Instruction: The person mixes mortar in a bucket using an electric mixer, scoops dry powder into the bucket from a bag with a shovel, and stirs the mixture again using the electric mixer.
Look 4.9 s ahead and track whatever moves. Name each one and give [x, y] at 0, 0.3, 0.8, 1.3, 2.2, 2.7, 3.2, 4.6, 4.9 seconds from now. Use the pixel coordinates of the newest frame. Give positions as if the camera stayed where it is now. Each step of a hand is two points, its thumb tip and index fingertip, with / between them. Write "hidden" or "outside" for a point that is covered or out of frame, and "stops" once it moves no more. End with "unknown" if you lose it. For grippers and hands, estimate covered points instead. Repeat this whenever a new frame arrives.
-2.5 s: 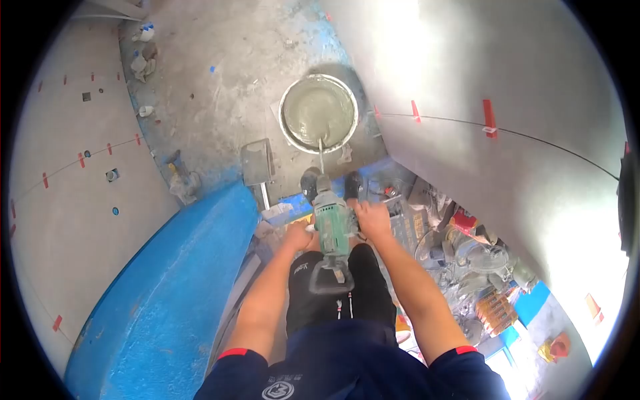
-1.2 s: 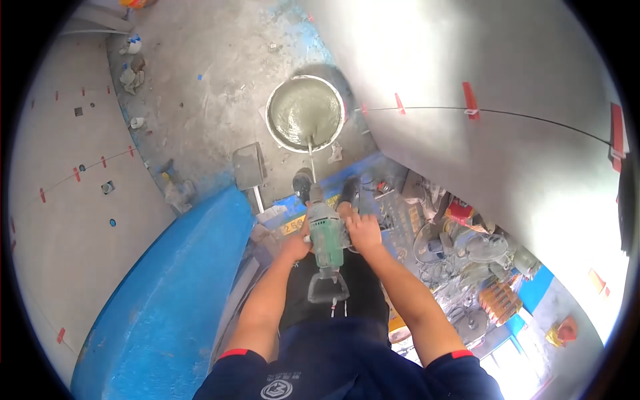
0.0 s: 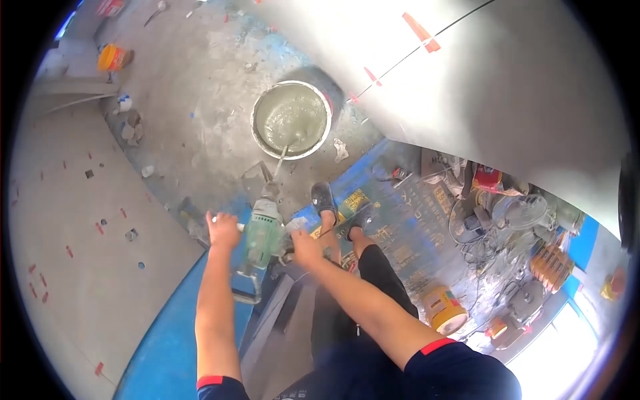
green electric mortar mixer: [262, 232] [248, 225] [260, 228] [248, 231] stops
long wooden-handled shovel: hidden hidden hidden hidden [604, 176] [591, 310] [578, 328] [549, 287] [546, 283]
left hand: [234, 228]/[234, 222] [221, 220]/[222, 213] [260, 221]/[256, 203] [396, 255]/[387, 247] [453, 295]/[442, 290] [465, 272]/[456, 266] [550, 284]/[537, 284] [529, 244]/[527, 244] [528, 247]/[528, 249]
right hand: [291, 257]/[295, 236] [275, 256]/[279, 232] [444, 248]/[449, 241] [577, 175]/[579, 169] unknown

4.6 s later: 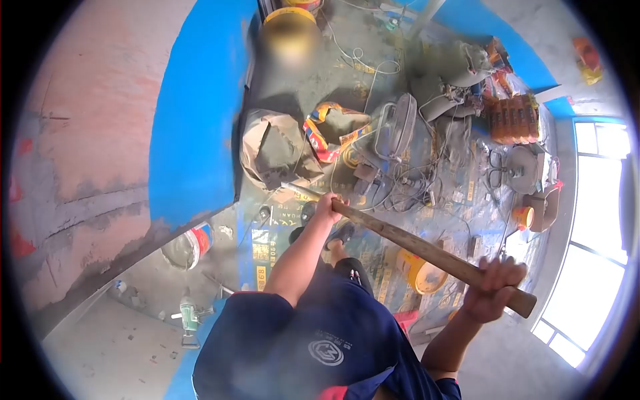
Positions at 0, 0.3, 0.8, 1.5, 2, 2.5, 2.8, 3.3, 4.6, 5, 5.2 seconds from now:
long wooden-handled shovel: [370, 223] [365, 221] [327, 245] [317, 230] [318, 223] [321, 219] [327, 231] [351, 251] [242, 300] [174, 328] [160, 335]
left hand: [335, 195]/[335, 196] [341, 196]/[338, 200] [331, 236]/[330, 238] [326, 226]/[325, 228] [328, 213]/[327, 216] [327, 213]/[326, 214] [338, 230]/[337, 230] [367, 261]/[364, 260] [261, 295]/[261, 290] [172, 306]/[177, 303] [161, 307]/[167, 304]
right hand: [506, 294]/[510, 279] [521, 301]/[523, 291] [385, 348]/[397, 348] [378, 320]/[385, 323] [379, 311]/[384, 312] [385, 308]/[389, 310] [389, 330]/[396, 330] [412, 332]/[418, 329] outside/[412, 389] outside unknown

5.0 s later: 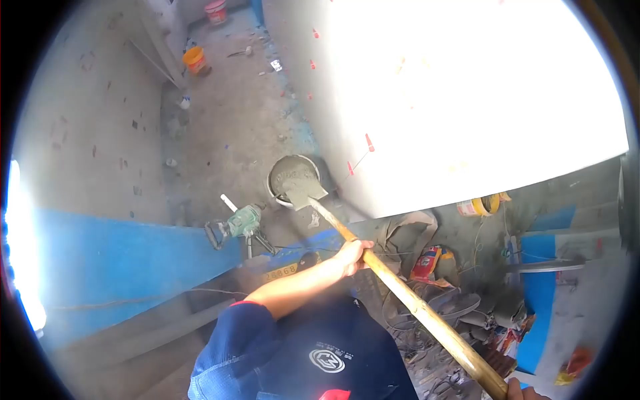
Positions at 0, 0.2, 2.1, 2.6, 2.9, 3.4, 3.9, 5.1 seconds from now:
green electric mortar mixer: [243, 221] [243, 221] [243, 221] [243, 221] [243, 221] [243, 221] [243, 221] [284, 237]
long wooden-handled shovel: [372, 260] [366, 248] [376, 269] [483, 314] [534, 262] [497, 198] [477, 203] hidden
left hand: [372, 243]/[372, 245] [364, 229]/[366, 233] [353, 239]/[358, 245] [431, 287]/[428, 294] [354, 241]/[350, 242] [289, 309]/[290, 310] [260, 288]/[262, 292] [258, 255]/[270, 253]
right hand: outside/[514, 378] outside/[531, 371] unknown

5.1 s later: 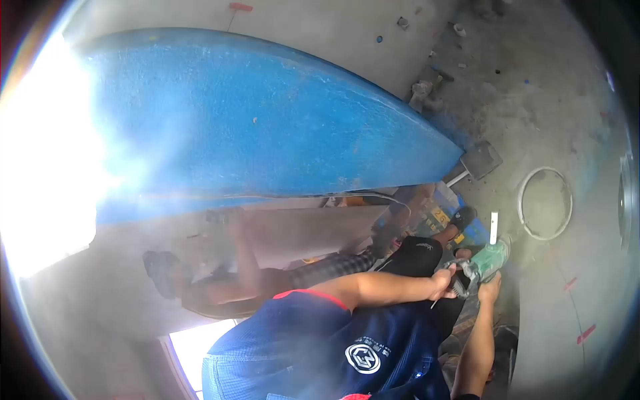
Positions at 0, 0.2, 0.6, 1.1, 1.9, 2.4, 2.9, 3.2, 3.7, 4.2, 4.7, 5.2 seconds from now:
green electric mortar mixer: [486, 261] [490, 270] [481, 272] [481, 271] [475, 278] [479, 284] [480, 288] [474, 291] [471, 292] [476, 296] stops
left hand: [456, 264]/[463, 272] [457, 277]/[459, 287] [492, 267]/[504, 249] [479, 249]/[480, 241] [467, 260]/[467, 254] [479, 271]/[487, 259] [478, 280]/[482, 268] [469, 285]/[472, 275] [454, 292]/[459, 282] [461, 300]/[463, 292] [459, 298]/[458, 294] [454, 292]/[453, 289]
right hand: [484, 278]/[497, 270] [476, 293]/[496, 276] [477, 290]/[489, 286] [487, 296]/[494, 294] [491, 301]/[493, 299] [497, 304]/[500, 301] [500, 306]/[501, 302] [496, 308]/[498, 304] [497, 310]/[498, 308] [502, 311]/[503, 309] [503, 321]/[504, 316] [503, 327]/[505, 320]

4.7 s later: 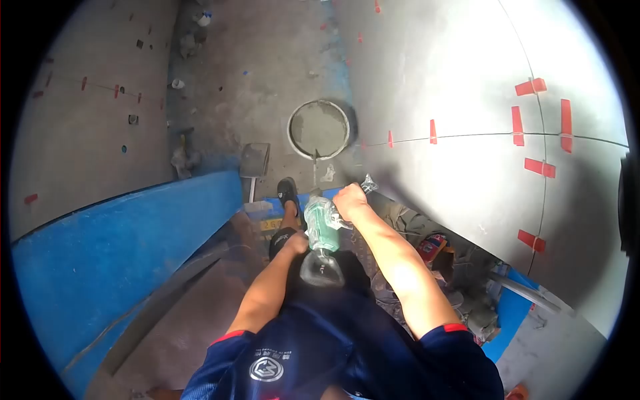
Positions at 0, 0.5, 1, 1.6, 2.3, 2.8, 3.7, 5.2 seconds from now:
green electric mortar mixer: [321, 223] [322, 222] [318, 217] [312, 204] [328, 201] [330, 193] [337, 192] [339, 203]
left hand: [308, 241]/[307, 240] [303, 243]/[302, 243] [297, 235]/[296, 228] [300, 231]/[298, 227] [312, 223]/[310, 224] [315, 217]/[313, 217] [318, 214]/[315, 215] [324, 223]/[318, 215]
right hand: [345, 208]/[343, 205] [350, 209]/[346, 205] [347, 202]/[342, 198] [333, 179]/[334, 179] [352, 177]/[351, 177] [356, 170]/[355, 170] [363, 171]/[362, 171] [366, 183]/[365, 181]

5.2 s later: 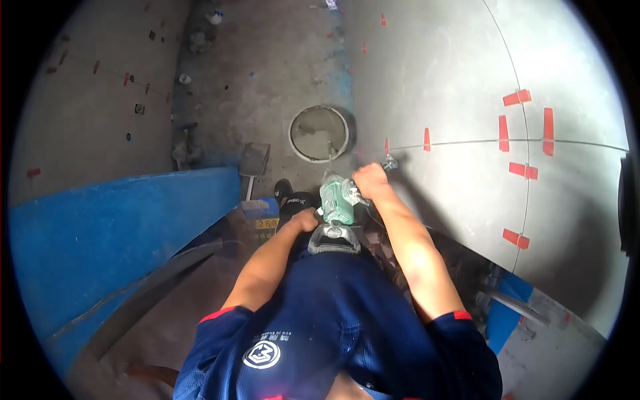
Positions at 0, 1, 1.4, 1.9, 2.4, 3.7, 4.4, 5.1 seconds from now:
left hand: [322, 220]/[316, 213] [318, 224]/[315, 218] [318, 226]/[313, 219] [320, 228]/[310, 219] [318, 226]/[311, 219] [327, 221]/[324, 213] [318, 221]/[316, 215] [310, 215]/[300, 209]

